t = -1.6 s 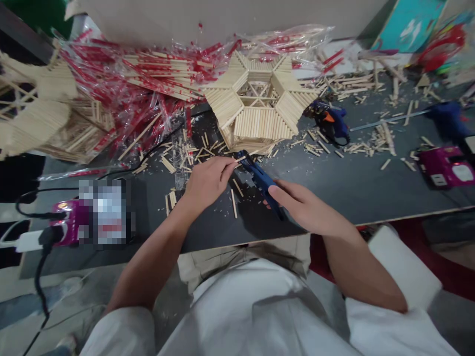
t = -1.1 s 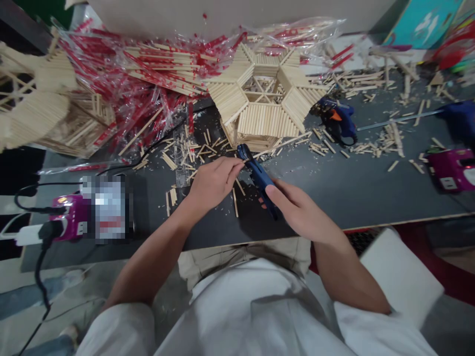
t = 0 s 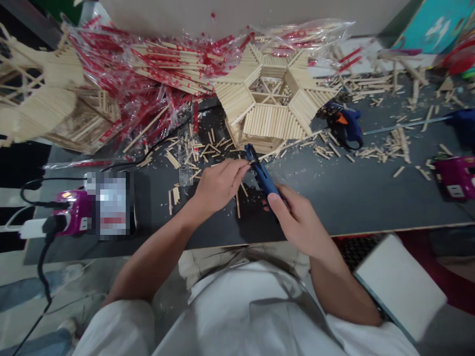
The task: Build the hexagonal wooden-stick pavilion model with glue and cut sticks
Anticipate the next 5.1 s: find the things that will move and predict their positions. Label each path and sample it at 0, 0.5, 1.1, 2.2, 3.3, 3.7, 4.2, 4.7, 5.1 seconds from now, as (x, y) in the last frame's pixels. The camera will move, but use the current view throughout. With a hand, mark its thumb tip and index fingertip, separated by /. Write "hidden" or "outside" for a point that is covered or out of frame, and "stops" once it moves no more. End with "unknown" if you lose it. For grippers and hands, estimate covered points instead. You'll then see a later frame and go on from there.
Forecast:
blue-handled cutting pliers: (262, 175) (262, 175) (260, 174) (256, 183) (265, 182) stops
blue glue gun with orange trigger: (347, 123) (347, 123) (347, 123) (347, 123) (347, 123) (347, 123) (345, 115) (433, 37) outside
short cut wooden stick piece: hidden hidden hidden (244, 155) (237, 135) (235, 108) (238, 115) (236, 105) (237, 106)
long thin wooden stick: (267, 154) (267, 155) (264, 154) (306, 160) stops
left hand: (246, 169)/(247, 165) (246, 169)/(246, 165) (245, 167)/(245, 164) (240, 160)/(242, 156) (237, 147)/(241, 132) (244, 121)/(242, 105) (250, 128)/(244, 120) (245, 119)/(244, 109) (245, 114)/(241, 107)
right hand: (270, 193)/(264, 201) (269, 194)/(259, 185) (264, 189)/(266, 206) (257, 194)/(267, 200) (261, 195)/(284, 170) (337, 120)/(348, 130) (344, 125)/(353, 119) (380, 67)/(428, 29) (364, 36)/outside

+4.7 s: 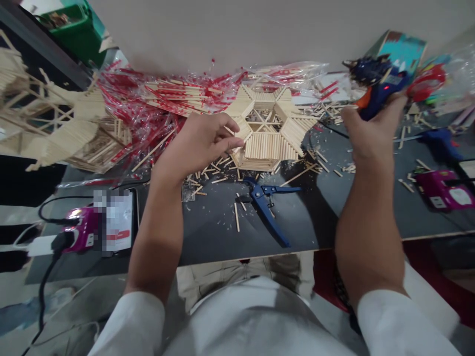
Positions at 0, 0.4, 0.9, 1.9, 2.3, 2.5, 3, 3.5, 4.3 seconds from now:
blue glue gun with orange trigger: (380, 85) (344, 44) (276, 103) (271, 110) (272, 108) (272, 108) (273, 104) (277, 100) (280, 97)
short cut wooden stick piece: (233, 133) (233, 134) (223, 134) (221, 137) stops
left hand: (241, 144)/(239, 136) (241, 141)/(237, 135) (230, 145)/(228, 136) (224, 146)/(226, 139) stops
right hand: (349, 101)/(379, 76) (325, 89)/(344, 49) (285, 122)/(290, 108) (290, 121)/(298, 111) (291, 120)/(302, 110) (292, 118)/(302, 110) (288, 117)/(303, 108) (291, 113)/(298, 104) (289, 108)/(293, 97)

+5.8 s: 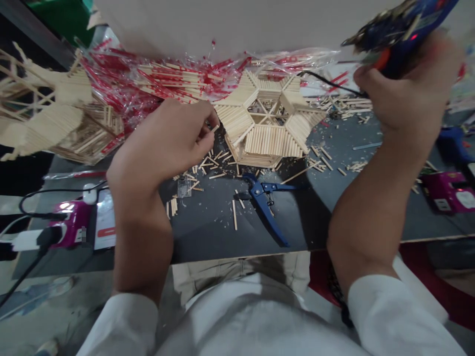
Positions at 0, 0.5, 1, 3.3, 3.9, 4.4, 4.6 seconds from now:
short cut wooden stick piece: (215, 129) (225, 133) (242, 138) (239, 135) (245, 140) stops
left hand: (214, 136)/(217, 132) (221, 137)/(222, 136) (241, 146)/(239, 140) (237, 137)/(235, 137) (243, 153)/(240, 149) stops

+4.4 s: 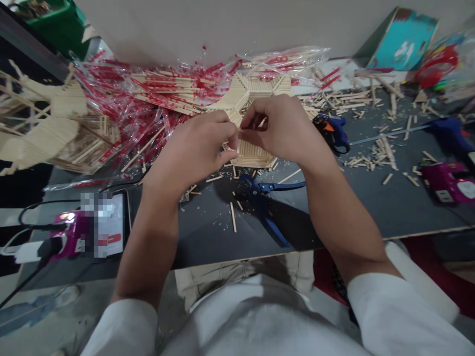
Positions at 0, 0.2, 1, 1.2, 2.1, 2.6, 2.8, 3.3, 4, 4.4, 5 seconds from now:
left hand: (237, 151)/(232, 151) (236, 151)/(231, 151) (232, 152)/(231, 150) (232, 153)/(231, 151) (236, 152)/(232, 148) (234, 153)/(232, 148) (233, 152)/(231, 148) (234, 152)/(231, 147) (233, 153)/(230, 142) stops
right hand: (242, 135)/(245, 135) (243, 136)/(244, 134) (243, 138)/(244, 136) (243, 138)/(244, 137) (237, 135)/(244, 134) (244, 136)/(244, 136) (243, 135)/(243, 136) (242, 136)/(243, 136) (240, 132)/(244, 133) (241, 136)/(243, 135) (244, 123)/(254, 126)

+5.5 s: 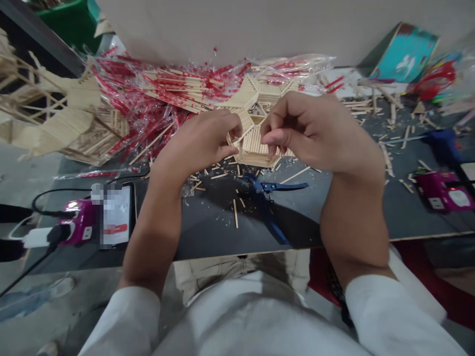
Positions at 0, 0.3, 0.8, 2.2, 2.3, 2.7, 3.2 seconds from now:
long thin wooden stick: (295, 175) (295, 175) (295, 175) (237, 179) (235, 175) (241, 154) (238, 153)
left hand: (236, 150)/(238, 140) (230, 150)/(227, 141) (222, 156)/(223, 149) (242, 165)/(238, 168) (244, 164)/(238, 165) (243, 160)/(241, 161) (243, 154)/(242, 159)
right hand: (256, 139)/(278, 138) (305, 113)/(304, 117) (326, 161)/(320, 159) (258, 196)/(257, 194) (261, 182)/(260, 180) (253, 134)/(251, 129) (249, 135)/(246, 135)

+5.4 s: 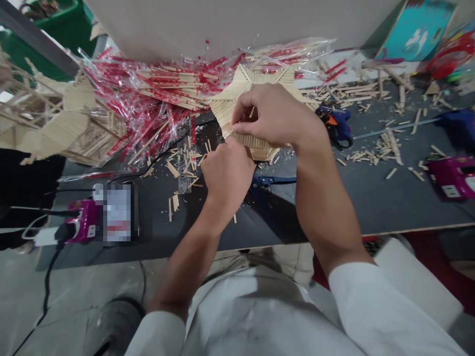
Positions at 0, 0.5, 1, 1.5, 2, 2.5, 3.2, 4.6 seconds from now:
long thin wooden stick: (229, 136) (229, 136) (238, 157) (245, 173) (250, 173) (248, 173) stops
left hand: (248, 148)/(245, 153) (236, 149)/(236, 159) (229, 172)/(233, 166) (242, 177)/(241, 179) (244, 175)/(246, 175) (243, 175)/(245, 174) (244, 177)/(242, 178) (244, 181)/(239, 177)
right hand: (237, 131)/(237, 130) (244, 116)/(243, 112) (257, 188)/(254, 190) (248, 170)/(254, 181) (251, 169)/(257, 179) (250, 171)/(253, 179) (249, 173)/(253, 181) (251, 176)/(251, 177)

